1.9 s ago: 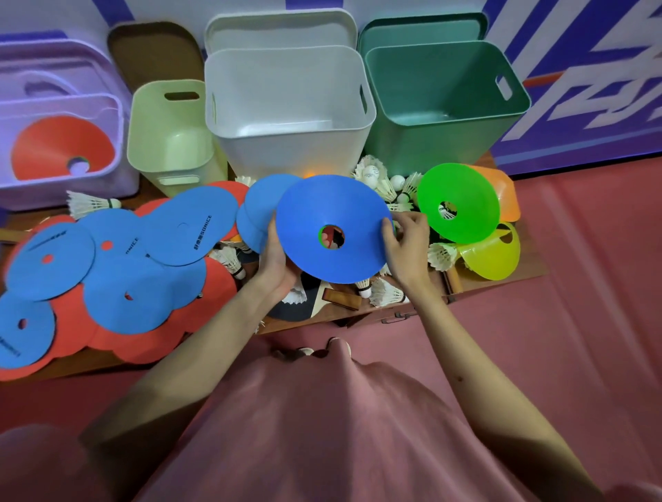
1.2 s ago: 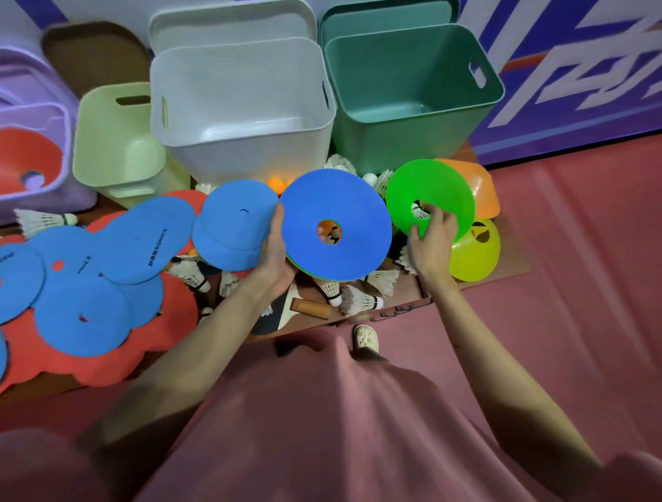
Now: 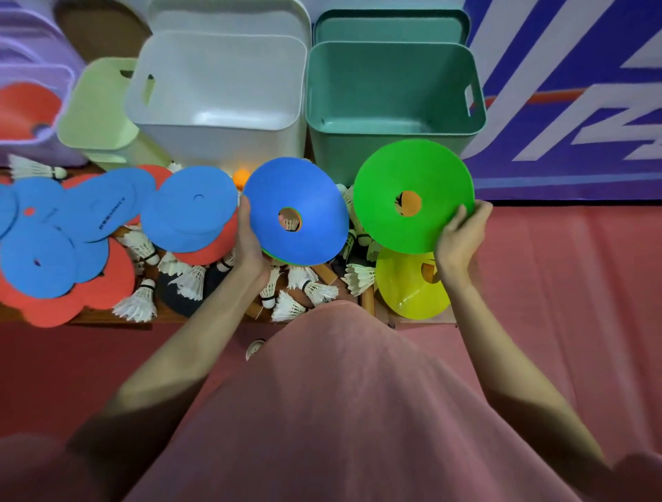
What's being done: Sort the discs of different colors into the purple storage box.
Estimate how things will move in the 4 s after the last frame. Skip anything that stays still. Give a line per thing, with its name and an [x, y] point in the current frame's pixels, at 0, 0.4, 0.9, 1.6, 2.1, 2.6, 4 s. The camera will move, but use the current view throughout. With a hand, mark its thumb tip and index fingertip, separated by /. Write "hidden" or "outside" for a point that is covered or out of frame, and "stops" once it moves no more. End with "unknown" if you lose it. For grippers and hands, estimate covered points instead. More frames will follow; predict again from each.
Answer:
green disc cone: [413, 197] [346, 221] [358, 221] [332, 216] hidden hidden hidden
orange disc cone: [436, 222] [436, 222] [429, 210] [429, 183] [342, 223] [333, 226] [147, 208]
yellow disc cone: [414, 282] [414, 282] [414, 282] [414, 282] [414, 282] [417, 278] [187, 182]
left hand: [247, 195]/[271, 189] [306, 202]/[320, 201] [318, 205]/[329, 201] [299, 199]/[311, 195] [312, 216]/[311, 212] [300, 218]/[299, 215] [107, 197]/[128, 195]
right hand: [468, 209]/[470, 209] [398, 216]/[391, 215] [420, 229]/[450, 200] [452, 189]/[443, 176] [385, 218]/[389, 219] [404, 275]/[426, 254] [192, 139]/[188, 145]

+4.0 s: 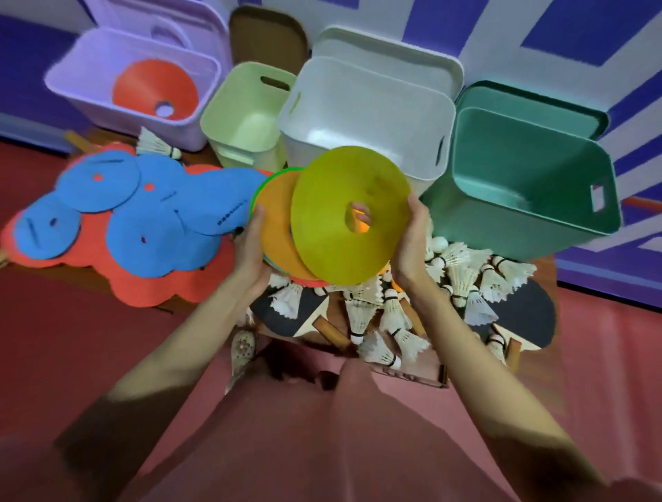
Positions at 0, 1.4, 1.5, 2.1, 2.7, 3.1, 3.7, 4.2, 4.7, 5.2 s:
yellow disc cone: [351, 215] [163, 98] [161, 93] stops
flat blue disc: [219, 201] [219, 201] [219, 201] [219, 201] [219, 201] [229, 190] [207, 198] hidden hidden hidden
flat blue disc: [317, 219] [317, 219] [317, 219] [317, 219] [317, 219] [317, 218] [320, 197] [243, 228] [231, 228] [224, 224]
left hand: [263, 206]/[273, 206] [110, 81]/[105, 64] [113, 83]/[114, 68] [195, 185]/[184, 176] [200, 200]/[183, 171] [207, 182]/[205, 170] [186, 176]/[192, 174] [199, 195]/[224, 199] [197, 197]/[223, 197] [192, 201]/[208, 195]
right hand: [400, 189]/[373, 184] [179, 96]/[193, 81] [178, 99]/[187, 79] [277, 220]/[292, 208] [297, 229]/[338, 229] [297, 229]/[348, 229] [341, 219]/[344, 213] [269, 229]/[277, 220] [309, 243]/[333, 252] [323, 250]/[336, 242]

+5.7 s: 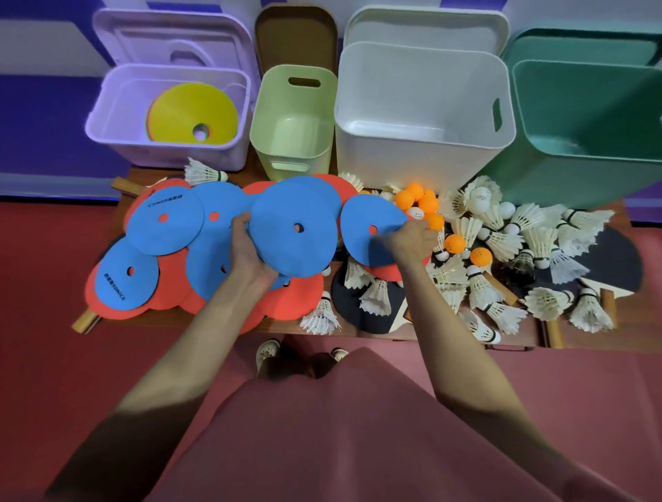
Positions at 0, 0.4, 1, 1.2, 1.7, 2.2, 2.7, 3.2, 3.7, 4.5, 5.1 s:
flat blue disc: [295, 229] [273, 224] hidden hidden hidden hidden hidden hidden hidden hidden hidden
flat blue disc: [373, 230] [370, 215] [232, 236] [216, 228] [201, 214] [199, 216] hidden hidden hidden hidden hidden
flat blue disc: [313, 194] [313, 194] [313, 194] [313, 194] [301, 203] [227, 172] [193, 241] [163, 253] [166, 247] hidden hidden
flat blue disc: [270, 265] [270, 265] [270, 265] [270, 265] [270, 265] [270, 265] [270, 265] [265, 252] [255, 236] [188, 232] [158, 138]
left hand: [259, 210]/[275, 209] [240, 202]/[248, 205] [201, 215]/[210, 215] [185, 206]/[204, 202] [168, 195]/[185, 192] [164, 192]/[185, 190] [160, 222]/[159, 225] [131, 229]/[145, 227] [123, 228]/[144, 224] [144, 220]/[162, 209] [103, 118]/[110, 120]
right hand: [373, 230]/[417, 230] [408, 217]/[413, 200] [267, 232]/[277, 228] [307, 217]/[330, 210] [327, 205]/[343, 197] [263, 184]/[268, 177] [244, 240]/[251, 229] [271, 268]/[300, 249] [282, 238]/[286, 225] [218, 235]/[229, 216] [190, 136]/[195, 132]

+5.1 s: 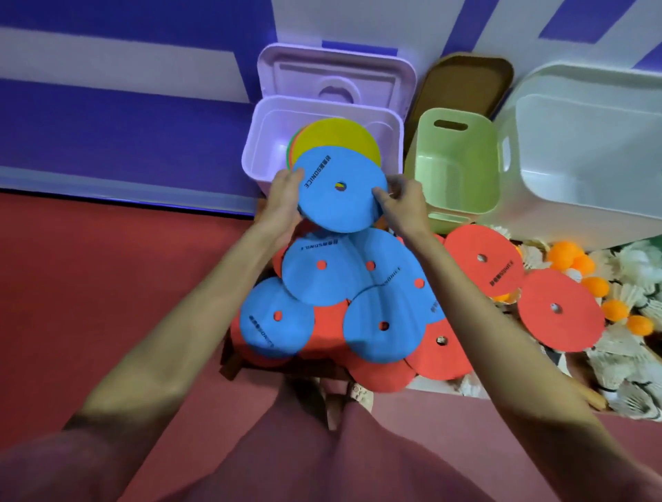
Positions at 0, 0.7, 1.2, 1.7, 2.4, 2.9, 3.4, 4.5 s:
flat blue disc: [340, 188] [335, 156] stops
flat blue disc: [322, 267] [322, 267] [322, 267] [322, 267] [324, 251] [342, 262] [327, 266] [315, 285]
flat blue disc: [276, 318] [276, 318] [276, 318] [276, 318] [277, 317] [262, 323] [280, 292] hidden
left hand: [302, 171]/[314, 174] [299, 150]/[301, 153] [287, 218]/[295, 213] [257, 303]/[250, 292] [274, 316]/[240, 300] [252, 306]/[259, 300] [252, 251]/[284, 257] [282, 259]/[310, 258]
right hand: [378, 190]/[377, 185] [367, 156]/[375, 150] [358, 239]/[367, 235] [336, 268]/[367, 255] [351, 248]/[357, 238] [378, 265]/[380, 255] [370, 266]/[364, 257] [411, 328]/[428, 327]

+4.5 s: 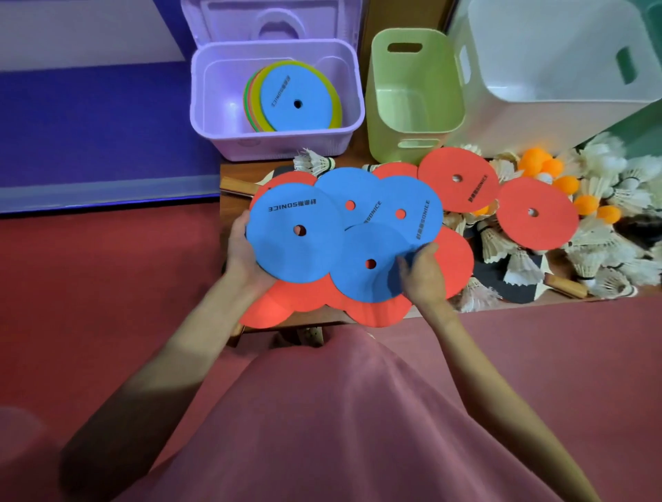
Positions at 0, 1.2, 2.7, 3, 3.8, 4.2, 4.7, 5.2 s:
flat blue disc: [370, 263] [300, 210] [298, 220] hidden hidden hidden hidden hidden
flat blue disc: [350, 203] [350, 203] [347, 191] [337, 228] [334, 226] [311, 216] hidden hidden
flat blue disc: [403, 214] [403, 214] [403, 214] [403, 214] [400, 214] [419, 179] [313, 193] [288, 119]
left hand: [256, 211]/[285, 205] [261, 190]/[287, 181] [269, 201]/[290, 185] [301, 209]/[326, 203] [287, 196]/[324, 195] [273, 203]/[298, 193] [269, 179]/[302, 166] [235, 91]/[268, 93]
right hand: [400, 257]/[416, 253] [342, 194]/[341, 186] [386, 191]/[384, 178] [377, 218]/[378, 203] [432, 229]/[447, 222] [460, 195]/[465, 178] [359, 189]/[361, 180] [326, 121]/[331, 123]

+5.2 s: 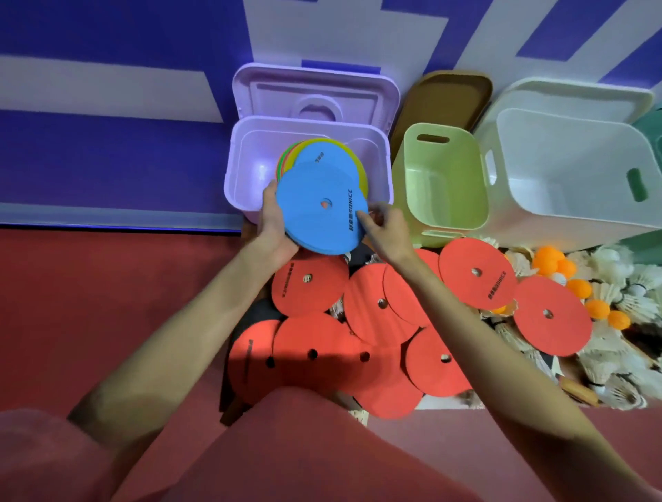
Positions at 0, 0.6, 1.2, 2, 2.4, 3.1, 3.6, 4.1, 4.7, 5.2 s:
flat blue disc: [323, 205] [328, 172] [333, 179] stops
flat red disc: [308, 279] [308, 279] [308, 279] [302, 281] [371, 302] [348, 361] [316, 374] [223, 376] [208, 361] [203, 342]
flat red disc: [265, 362] [265, 362] [265, 362] [265, 362] [265, 362] [265, 362] [265, 362] [265, 362] [268, 363] [299, 328]
left hand: [277, 179]/[308, 182] [296, 167]/[291, 169] [278, 253]/[285, 250] [293, 359]/[272, 348] [297, 368]/[287, 359] [297, 352]/[326, 346] [267, 372]/[298, 358] [164, 375]/[203, 364] [153, 350]/[188, 344] [148, 331]/[182, 328]
right hand: [359, 211]/[363, 212] [362, 176]/[367, 180] [333, 260]/[350, 260] [337, 275]/[323, 269] [413, 305]/[403, 294] [397, 363]/[388, 361] [361, 369]/[357, 364] [303, 372]/[317, 351] [280, 385]/[314, 363] [336, 331]/[339, 323]

